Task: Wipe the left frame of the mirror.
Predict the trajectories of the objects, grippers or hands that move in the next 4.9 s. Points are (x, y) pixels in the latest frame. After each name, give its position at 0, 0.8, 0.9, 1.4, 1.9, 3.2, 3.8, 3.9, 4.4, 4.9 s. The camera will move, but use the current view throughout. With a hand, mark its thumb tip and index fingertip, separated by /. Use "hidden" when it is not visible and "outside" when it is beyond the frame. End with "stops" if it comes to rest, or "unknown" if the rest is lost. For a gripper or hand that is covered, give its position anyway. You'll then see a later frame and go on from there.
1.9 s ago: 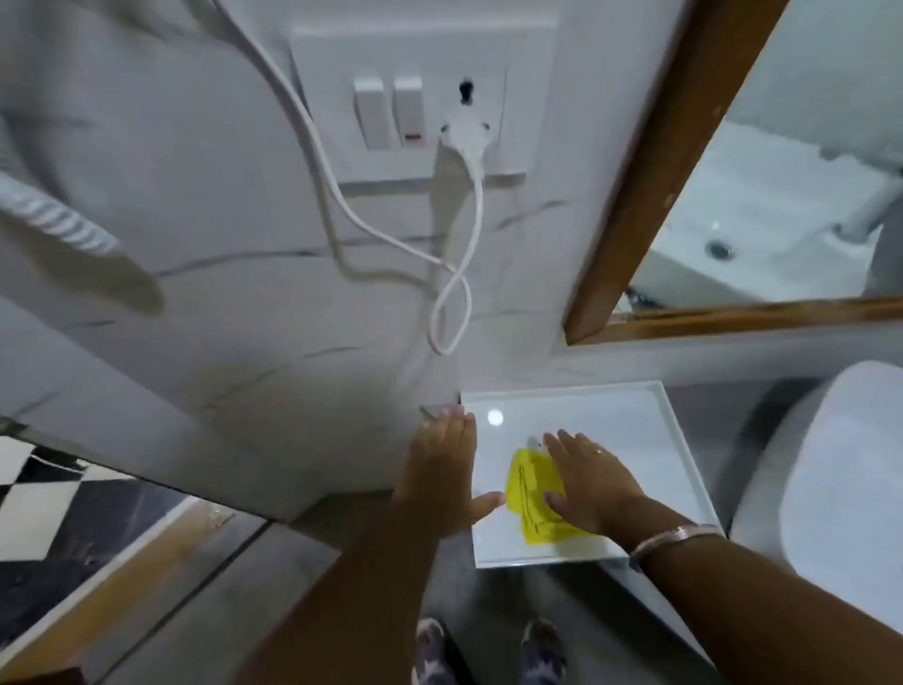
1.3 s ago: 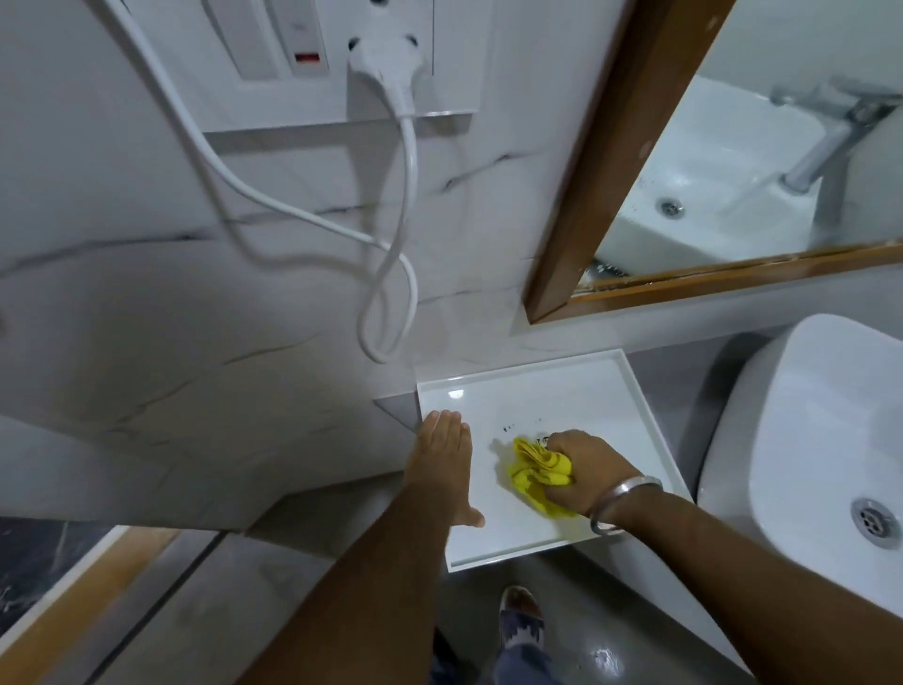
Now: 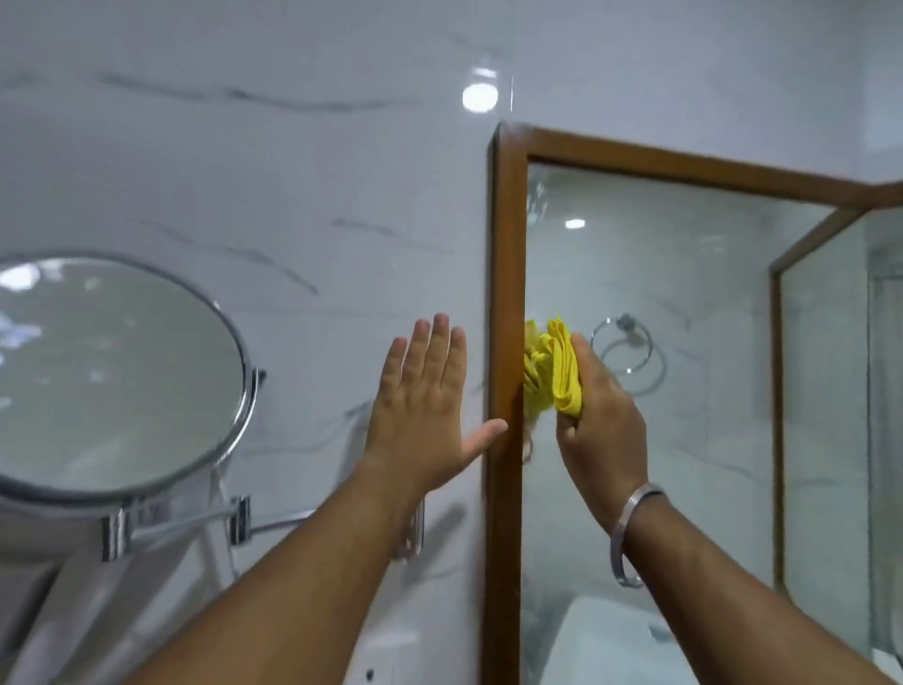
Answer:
yellow cloth: (555, 367) (536, 195) (535, 186) (538, 175) (508, 185) (540, 179) (535, 165) (534, 181) (537, 174) (533, 529)
left hand: (502, 418)/(452, 328) (468, 274)/(463, 215) (467, 274)/(462, 216) (464, 276)/(459, 219) (462, 276)/(459, 221) (464, 276)/(458, 221) (464, 277)/(459, 219) (463, 275)/(459, 219) (466, 275)/(460, 217) (504, 343)/(474, 291)
right hand: (564, 391)/(570, 328) (525, 218)/(545, 168) (524, 209)/(541, 159) (546, 203)/(549, 143) (518, 182)/(509, 161) (532, 198)/(545, 149) (532, 198)/(547, 130) (533, 222)/(543, 153) (535, 209)/(547, 140) (523, 552)/(522, 522)

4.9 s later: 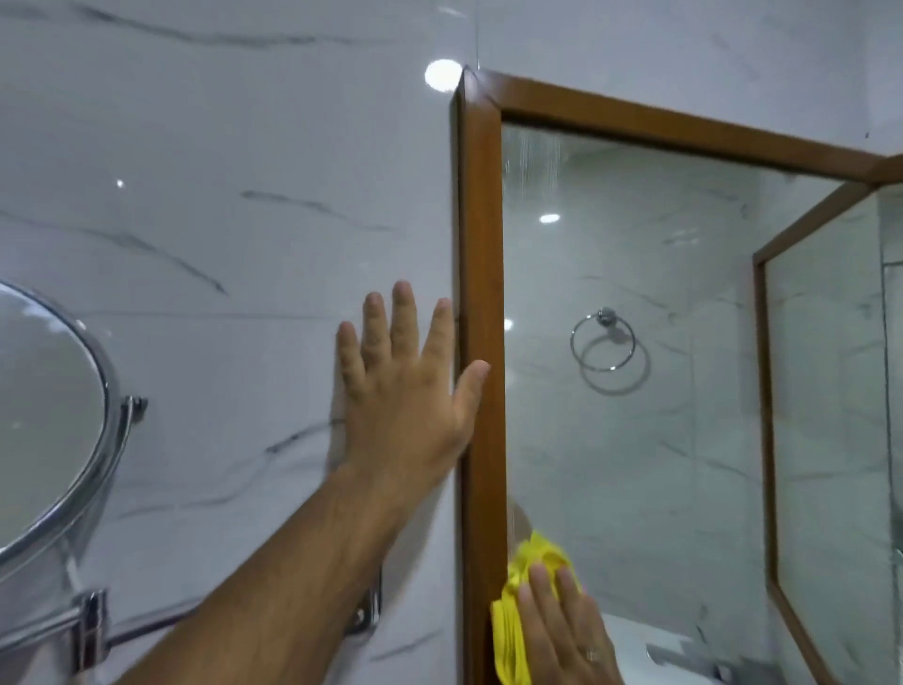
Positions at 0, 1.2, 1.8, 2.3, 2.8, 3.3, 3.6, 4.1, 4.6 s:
yellow cloth: (525, 600) (531, 553) outside outside outside outside (534, 667) outside (519, 525)
left hand: (480, 360)/(438, 293) (487, 428)/(446, 363) (493, 594)/(453, 522) (492, 592)/(451, 523) (492, 592)/(451, 523) (490, 594)/(449, 524) (485, 596)/(452, 527) (477, 588)/(454, 527) (466, 594)/(455, 533)
right hand: (513, 630)/(510, 585) (526, 615)/(534, 532) outside outside outside outside outside/(526, 635) outside (508, 577)/(519, 498)

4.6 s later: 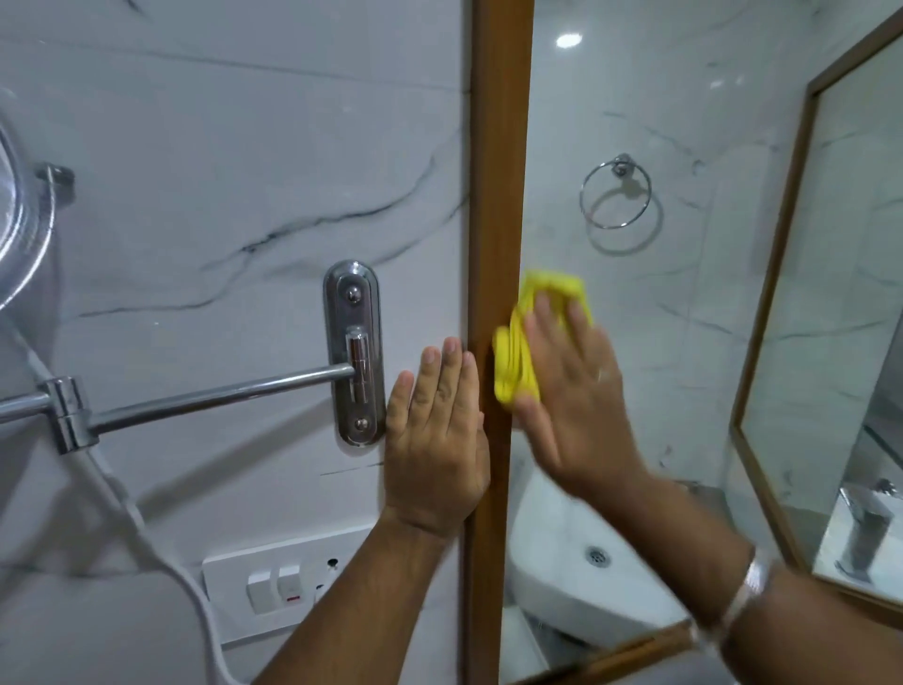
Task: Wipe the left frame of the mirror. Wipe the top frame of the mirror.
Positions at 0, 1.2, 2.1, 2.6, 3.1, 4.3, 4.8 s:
yellow cloth: (529, 336) (548, 59) outside outside outside outside outside
left hand: (470, 403)/(459, 347) outside outside outside outside outside outside
right hand: (515, 383)/(530, 311) (539, 96)/(543, 5) outside outside outside outside outside

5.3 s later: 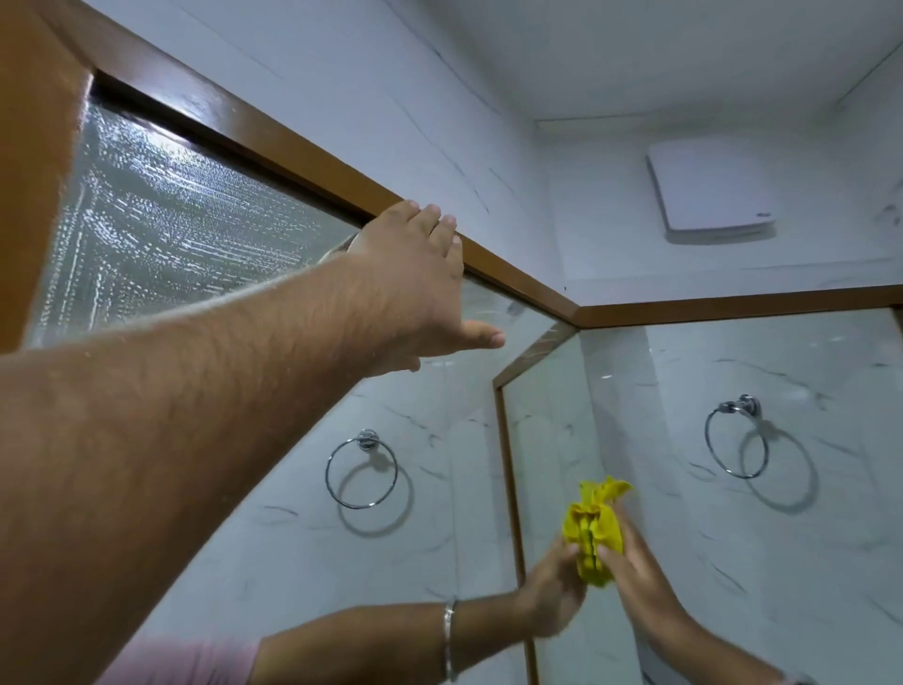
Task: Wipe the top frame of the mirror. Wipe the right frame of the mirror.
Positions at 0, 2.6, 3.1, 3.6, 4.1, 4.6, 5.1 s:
yellow cloth: (600, 528) (608, 615) outside outside outside outside outside
left hand: (499, 327)/(460, 224) outside/(559, 621) unknown
right hand: (595, 550)/(603, 497) (614, 606)/(613, 580) outside outside outside outside outside

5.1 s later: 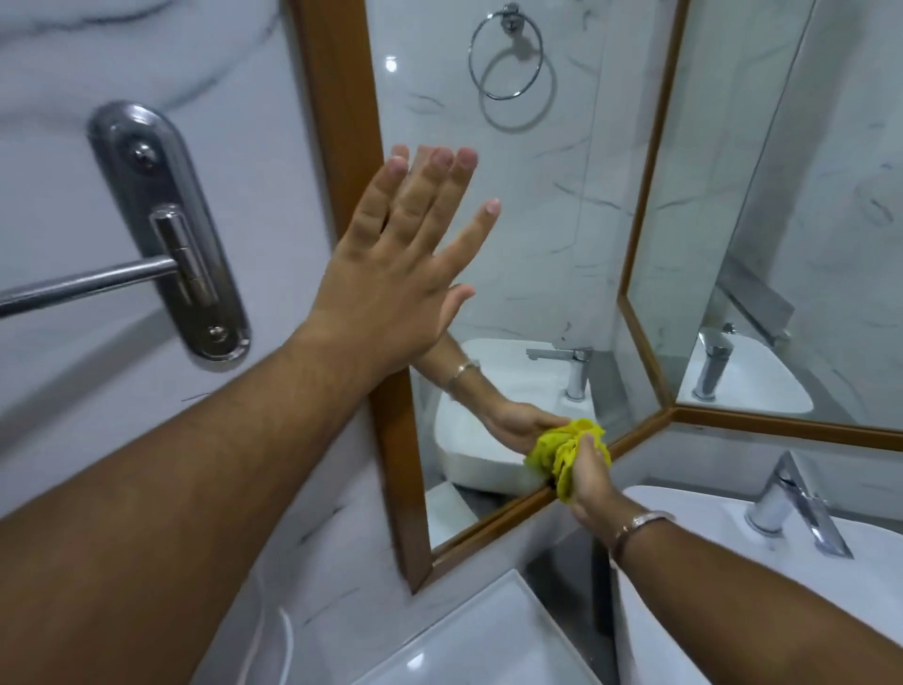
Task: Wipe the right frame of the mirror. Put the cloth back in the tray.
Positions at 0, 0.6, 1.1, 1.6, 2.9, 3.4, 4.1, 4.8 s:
yellow cloth: (573, 453) (535, 470) (443, 383) (428, 204) (440, 365) (462, 467) outside outside
left hand: (468, 281)/(498, 187) (446, 290)/(461, 203) (444, 269)/(419, 162) outside (387, 224)/(330, 125) (443, 511)/(452, 432) (499, 667)/outside outside/(441, 682)
right hand: (581, 432)/(556, 437) (535, 457)/(540, 450) (424, 413)/(423, 358) (377, 277)/(398, 179) (418, 429)/(411, 343) (474, 469)/(461, 453) outside/(499, 674) outside/(479, 678)

